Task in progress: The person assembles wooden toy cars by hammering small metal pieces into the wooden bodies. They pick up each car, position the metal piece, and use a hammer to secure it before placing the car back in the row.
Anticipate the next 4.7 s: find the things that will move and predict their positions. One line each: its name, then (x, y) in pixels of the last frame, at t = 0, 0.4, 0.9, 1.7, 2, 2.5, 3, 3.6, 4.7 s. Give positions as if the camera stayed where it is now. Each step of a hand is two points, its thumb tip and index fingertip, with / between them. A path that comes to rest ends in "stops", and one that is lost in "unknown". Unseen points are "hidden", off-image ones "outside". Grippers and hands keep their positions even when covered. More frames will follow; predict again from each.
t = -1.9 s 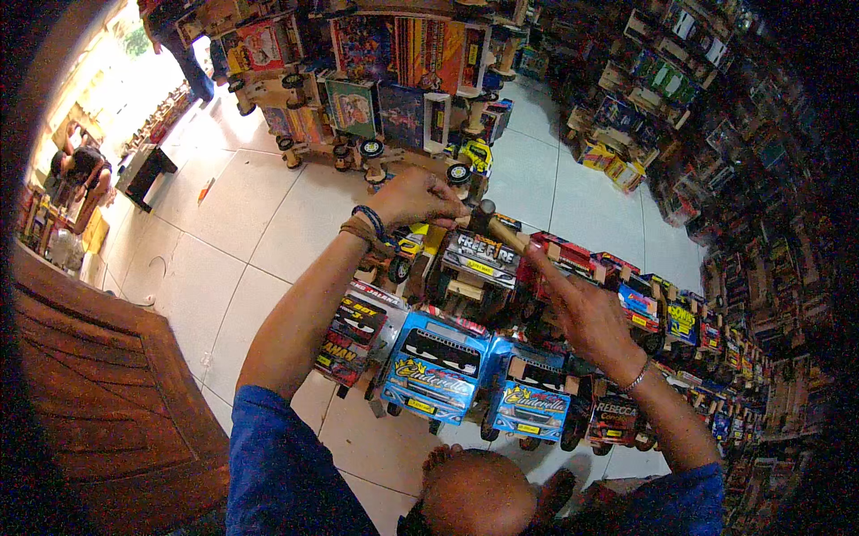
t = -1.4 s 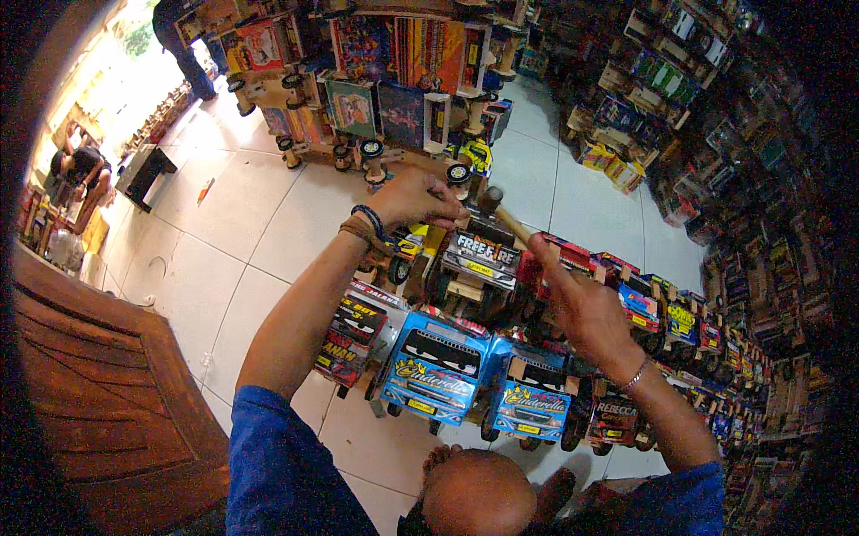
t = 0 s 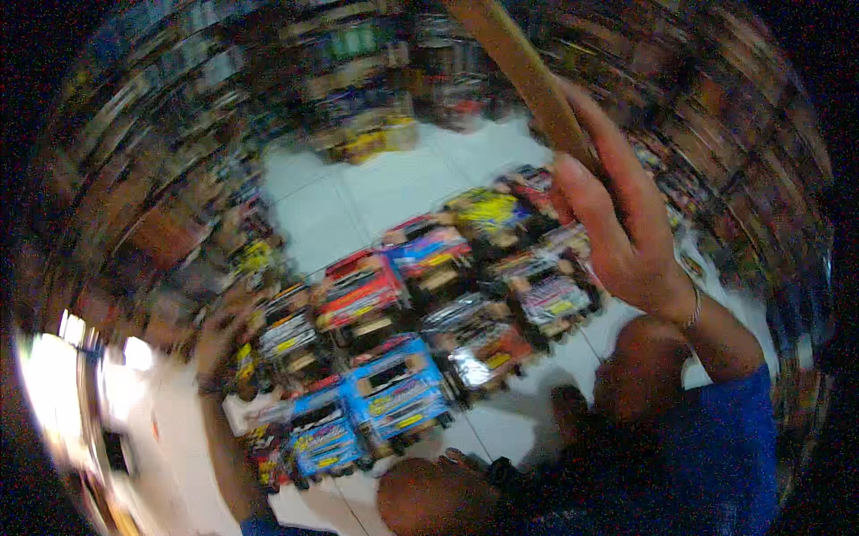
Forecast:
wooden-handled hammer: (544, 94) (705, 260) (688, 327) (683, 324) (682, 324) (680, 324) (682, 324) (689, 326) (698, 348)
small tan square piece: hidden hidden hidden hidden hidden hidden hidden (657, 331) (684, 270)
left hand: (245, 317)/(248, 313) (236, 271)/(238, 243) (640, 354)/(638, 352) (618, 377)/(617, 378) (619, 374)/(620, 376) (624, 363)/(626, 360) (633, 367)/(638, 363) (658, 329)/(653, 329) (687, 274)/(672, 275)
right hand: (552, 166)/(546, 82) (694, 259)/(698, 244) (678, 325)/(680, 328) (675, 325)/(677, 328) (675, 324)/(675, 327) (674, 323)/(671, 325) (674, 324)/(677, 329) (678, 324)/(681, 324) (684, 319)/(682, 311)

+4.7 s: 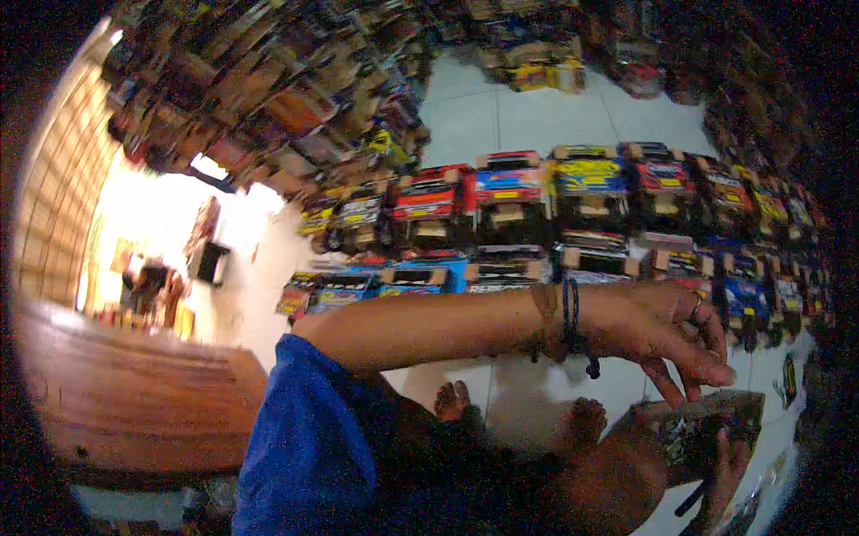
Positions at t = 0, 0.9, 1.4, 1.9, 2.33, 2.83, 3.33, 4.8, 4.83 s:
wooden-handled hammer: (711, 476) (503, 330) (536, 441) (546, 466) (532, 346) (412, 318) (410, 326) (514, 313) (544, 305)
small tan square piece: (727, 377) (331, 291) (359, 304) (360, 306) (362, 304) (373, 307) hidden (372, 304) (372, 304)
left hand: (720, 383)/(716, 370) (329, 298)/(342, 295) (354, 307)/(372, 303) (355, 307)/(378, 300) (355, 304)/(378, 302) (366, 306)/(385, 302) (368, 302)/(387, 298) stops
right hand: (725, 433)/(732, 423) (479, 352)/(500, 325) (518, 435)/(534, 420) (516, 492)/(550, 470) (506, 393)/(533, 361) (416, 356)/(414, 313) (425, 368)/(408, 326) (501, 370)/(517, 319) (523, 375)/(552, 324)

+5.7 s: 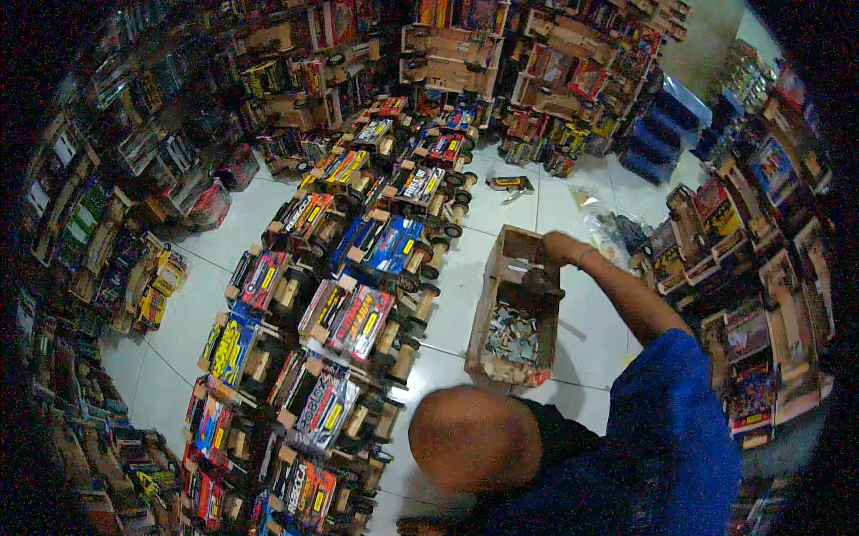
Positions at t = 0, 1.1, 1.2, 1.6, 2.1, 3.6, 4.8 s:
wooden-handled hammer: hidden (505, 214) (449, 235) (616, 219) (578, 260) (570, 248) hidden
small grey metal piece: hidden (466, 249) (409, 288) hidden hidden hidden hidden
small tan square piece: hidden hidden hidden hidden hidden (486, 219) outside
left hand: outside outside/(222, 531) (271, 530)/(256, 508) outside outside/(363, 530) (357, 495)/(347, 475) outside
right hand: (543, 260)/(545, 253) (484, 254)/(476, 251) (432, 287)/(429, 281) (531, 238)/(532, 227) (520, 280)/(522, 278) (499, 217)/(487, 227) (267, 163)/(256, 184)

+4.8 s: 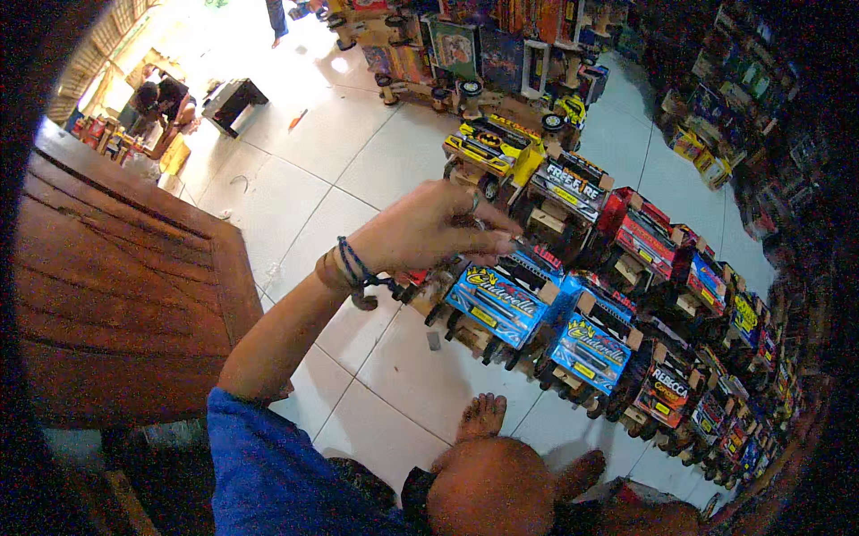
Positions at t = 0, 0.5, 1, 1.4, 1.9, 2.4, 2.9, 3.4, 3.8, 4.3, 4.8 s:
wooden-handled hammer: hidden hidden (721, 410) (603, 348) (565, 329) (558, 325) (563, 324) (570, 336) (567, 333) (590, 343) hidden
small tan square piece: (510, 245) (487, 250) (480, 251) (475, 250) (471, 253) (467, 256) (465, 259) (462, 261) (459, 261) (458, 260) (484, 248)
left hand: (504, 248)/(510, 234) (489, 255)/(486, 249) (494, 256)/(496, 246) (493, 254)/(498, 244) (490, 255)/(494, 249) (490, 258)/(495, 246) (484, 263)/(491, 253) (484, 263)/(490, 256) (483, 262)/(488, 259) (481, 263)/(487, 259) (478, 249)/(469, 247)

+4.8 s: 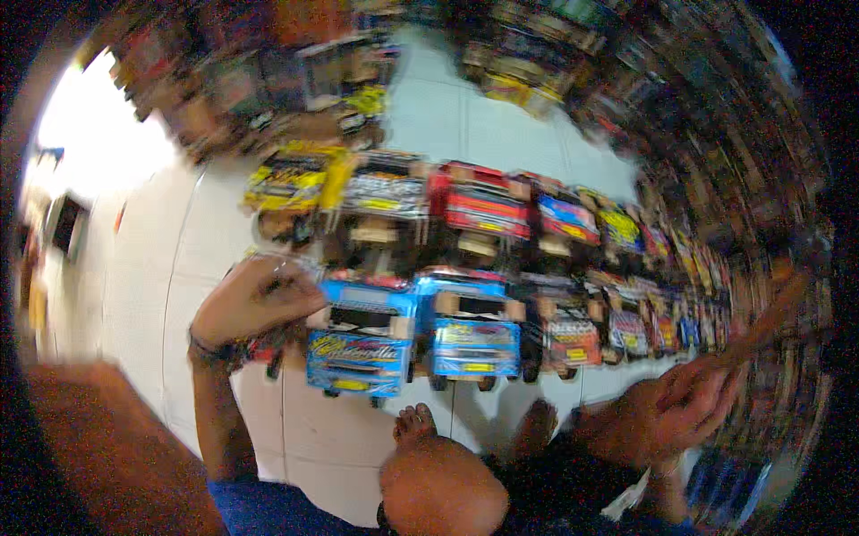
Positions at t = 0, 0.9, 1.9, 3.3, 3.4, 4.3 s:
wooden-handled hammer: (752, 338) (629, 471) (638, 443) hidden hidden (631, 461)
small grey metal piece: hidden hidden hidden (466, 170) (426, 145) hidden
left hand: (319, 301)/(311, 299) (293, 251)/(287, 239) (536, 297)/(509, 280) (457, 182)/(467, 160) (418, 152)/(433, 140) (472, 298)/(481, 274)
right hand: (703, 371)/(738, 345) (614, 429)/(617, 429) (624, 414)/(623, 415) (733, 410)/(737, 397) (722, 430)/(726, 419) (612, 432)/(614, 429)

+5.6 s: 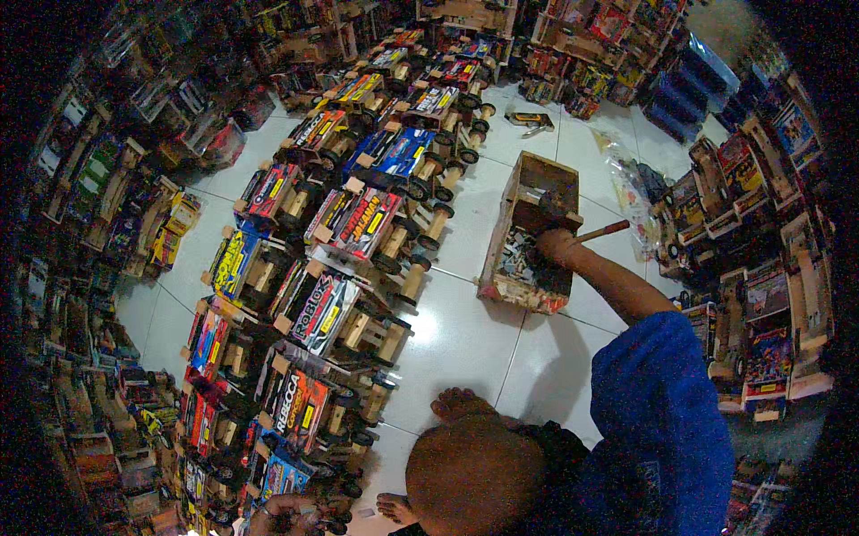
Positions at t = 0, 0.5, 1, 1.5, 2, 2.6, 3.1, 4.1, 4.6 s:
wooden-handled hammer: (588, 236) (579, 249) (605, 254) (600, 264) (595, 209) (617, 288) (595, 332) (568, 382) (572, 380)
wooden box of small parts: (533, 230) (533, 230) (533, 230) (533, 230) (533, 230) (534, 252) (505, 318) (500, 326) (500, 326)
left hand: (313, 517)/(310, 503) (305, 508)/(304, 495) (305, 507)/(303, 497) (303, 509)/(300, 495) (358, 476)/(354, 456) (515, 329)/(508, 315) (468, 375)/(465, 365) (516, 315)/(518, 315) (560, 272)/(552, 272)
right hand: (538, 250)/(542, 250) (540, 271)/(542, 267) (546, 274)/(549, 263) (550, 258)/(548, 257) (567, 220)/(573, 209) (565, 269)/(574, 268) (562, 323)/(557, 313) (553, 347)/(554, 348) (559, 341)/(559, 344)

